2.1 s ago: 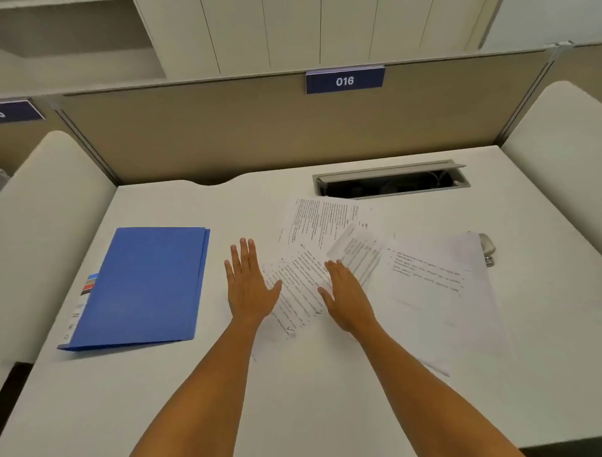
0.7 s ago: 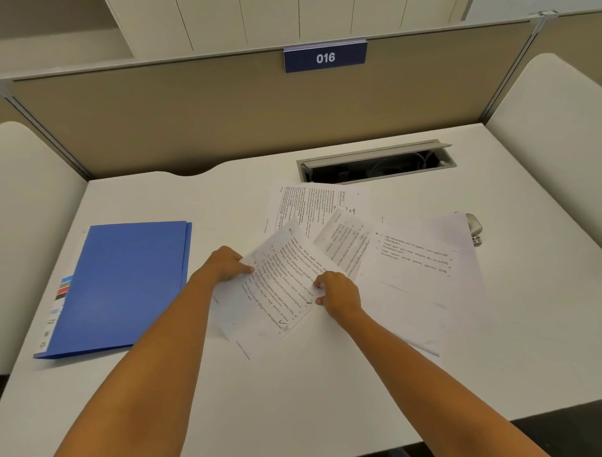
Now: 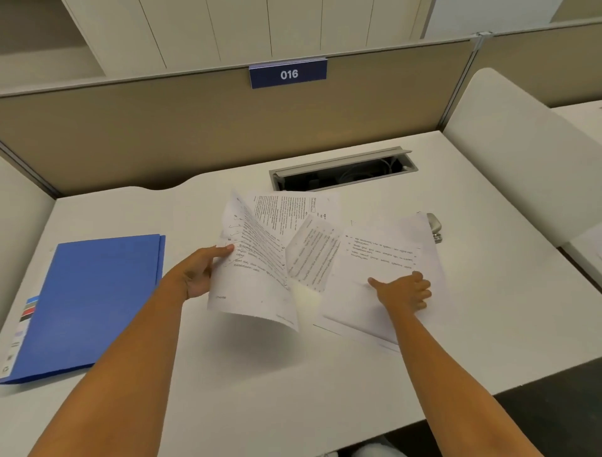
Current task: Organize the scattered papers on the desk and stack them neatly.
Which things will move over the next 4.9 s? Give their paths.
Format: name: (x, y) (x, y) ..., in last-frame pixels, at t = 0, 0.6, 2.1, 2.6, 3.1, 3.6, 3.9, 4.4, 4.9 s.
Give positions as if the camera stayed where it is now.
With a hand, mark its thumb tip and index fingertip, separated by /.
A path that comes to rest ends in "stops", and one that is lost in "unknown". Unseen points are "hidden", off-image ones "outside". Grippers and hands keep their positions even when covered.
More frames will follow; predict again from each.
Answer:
printed sheet with check marks: (252, 266) (305, 293) (284, 292) (281, 295) (282, 296) (282, 297) stops
greyish printed sheet: (313, 252) (313, 252) (349, 263) (346, 263) (345, 264) (344, 264) (345, 262) (348, 267) (391, 220)
left hand: (237, 249)/(244, 246) (275, 291)/(280, 285) (258, 297)/(259, 293) (253, 307)/(255, 301) (252, 308)/(254, 301) stops
right hand: (370, 282)/(414, 281) (382, 288)/(416, 289) (361, 266)/(380, 249) (364, 275)/(384, 244) (364, 275)/(385, 246) (364, 276)/(387, 244) (363, 276)/(386, 251) (382, 242)/(380, 240) (377, 184)/(365, 191)

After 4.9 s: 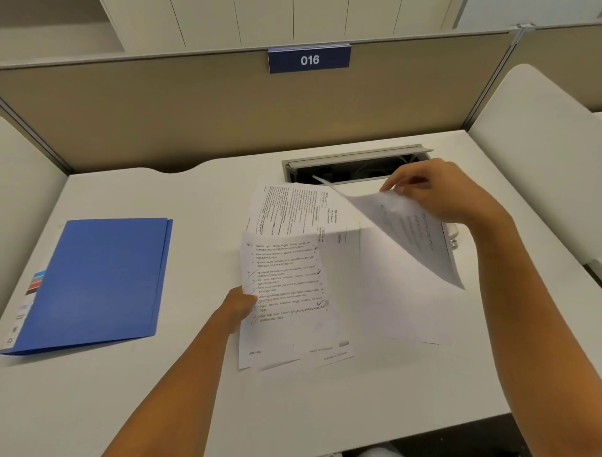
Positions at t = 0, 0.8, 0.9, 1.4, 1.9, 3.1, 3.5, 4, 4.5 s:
printed sheet with check marks: (287, 297) (258, 256) (254, 256) hidden hidden hidden hidden hidden hidden
greyish printed sheet: (409, 226) (296, 295) (294, 307) (294, 309) (292, 305) (293, 305) (301, 330) hidden hidden
densely printed title sheet: (301, 212) (301, 212) (301, 212) (301, 212) (299, 210) (333, 163) (307, 251) (305, 303) (290, 305)
left hand: (253, 306)/(261, 295) (248, 264)/(263, 278) (245, 263)/(266, 281) (268, 296)/(264, 293) (264, 300)/(263, 291) (264, 299)/(263, 291) (256, 273)/(267, 287) (272, 297)/(268, 293) (268, 307)/(265, 297)
right hand: (395, 183)/(381, 190) (290, 223)/(287, 231) (278, 232)/(273, 238) (239, 260)/(230, 254) (314, 229)/(349, 222) (382, 178)/(380, 181) (352, 217)/(348, 221) (317, 249)/(324, 251) (322, 243)/(337, 225)

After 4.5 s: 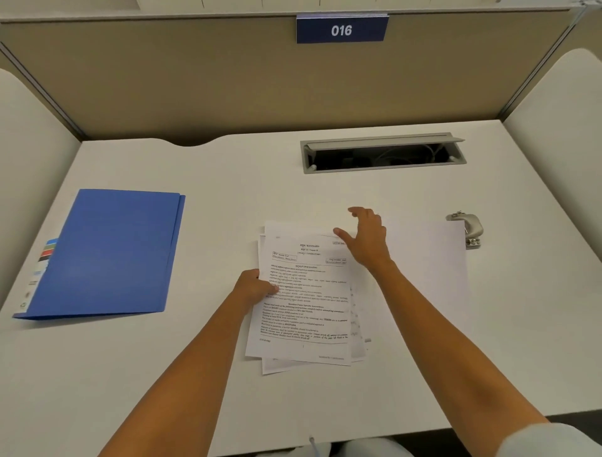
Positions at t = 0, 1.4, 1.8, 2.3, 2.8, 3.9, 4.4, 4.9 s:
densely printed title sheet: (303, 294) (298, 284) (307, 279) (320, 282) (329, 277) (343, 226) (345, 228) (342, 231)
blank white sheet: (419, 278) (388, 280) (364, 280) hidden hidden hidden hidden hidden
left hand: (279, 293)/(276, 282) (266, 276)/(270, 265) (283, 264)/(287, 253) (286, 275)/(290, 267) (298, 275)/(284, 256) (320, 214)/(310, 201) (327, 226)/(315, 210) (325, 240)/(312, 222)
right hand: (339, 232)/(356, 214) (413, 269)/(421, 270) (388, 267)/(387, 266) (372, 258)/(360, 273) (349, 269)/(350, 261) (358, 228)/(364, 209) (354, 239)/(362, 218) (350, 246)/(359, 223)

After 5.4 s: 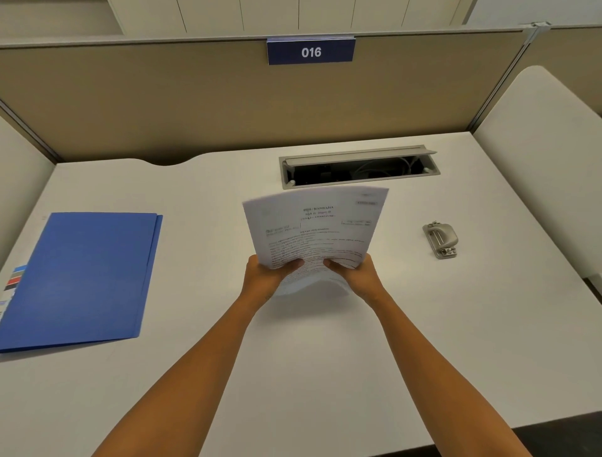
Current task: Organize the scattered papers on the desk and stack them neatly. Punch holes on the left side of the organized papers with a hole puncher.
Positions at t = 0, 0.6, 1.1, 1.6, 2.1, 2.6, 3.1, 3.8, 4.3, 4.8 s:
densely printed title sheet: (314, 243) (313, 268) (312, 273) stops
metal hole punch: (441, 239) (441, 239) (441, 239) (442, 238) (408, 226) (295, 267) (251, 266) stops
left hand: (301, 260)/(287, 245) (293, 283)/(270, 259) (295, 293)/(277, 268) (293, 292)/(278, 272) (294, 290)/(278, 269) (301, 286)/(279, 240) (260, 274)/(244, 260) (260, 266)/(233, 259) (295, 281)/(288, 282) (294, 278)/(287, 279)
right hand: (326, 260)/(332, 243) (332, 265)/(336, 264) (351, 254)/(353, 268) (433, 239)/(464, 241) (405, 229)/(416, 233) (304, 267)/(295, 257) (302, 245)/(311, 225) (320, 272)/(357, 260) (321, 273)/(358, 259) (320, 277)/(355, 262)

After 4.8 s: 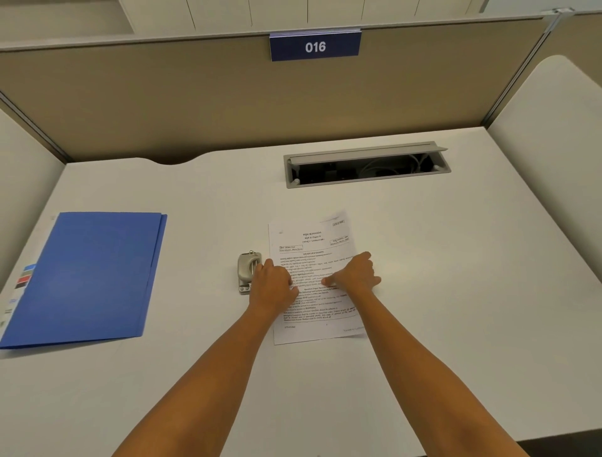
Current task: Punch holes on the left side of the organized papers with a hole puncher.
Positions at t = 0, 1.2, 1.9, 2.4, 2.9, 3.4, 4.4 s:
densely printed title sheet: (314, 276) (338, 217) (328, 236) (316, 260) (304, 268) (310, 267) (312, 265)
left hand: (296, 280)/(289, 281) (320, 233)/(313, 215) (315, 255)/(304, 238) (247, 253)/(242, 250) (245, 261)/(241, 259) (248, 263)/(240, 262) (247, 265)/(239, 264)
right hand: (322, 279)/(358, 264) (352, 227)/(358, 212) (346, 241)/(347, 229) (336, 251)/(334, 251) (323, 257)/(321, 258) (329, 256)/(327, 257) (330, 253)/(329, 252)

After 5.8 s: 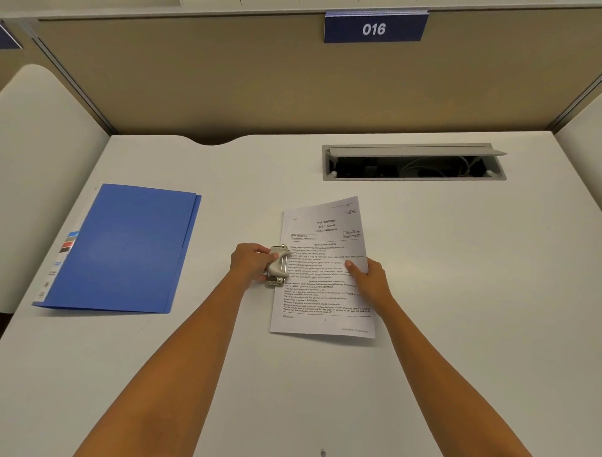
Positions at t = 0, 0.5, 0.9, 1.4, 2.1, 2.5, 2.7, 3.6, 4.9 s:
left hand: (279, 258)/(271, 256) (280, 262)/(272, 260) (281, 258)/(272, 257) (300, 238)/(292, 221) (294, 240)/(294, 219) (291, 251)/(299, 217) (291, 247)/(298, 215) (288, 247)/(301, 225) (280, 275)/(274, 282)

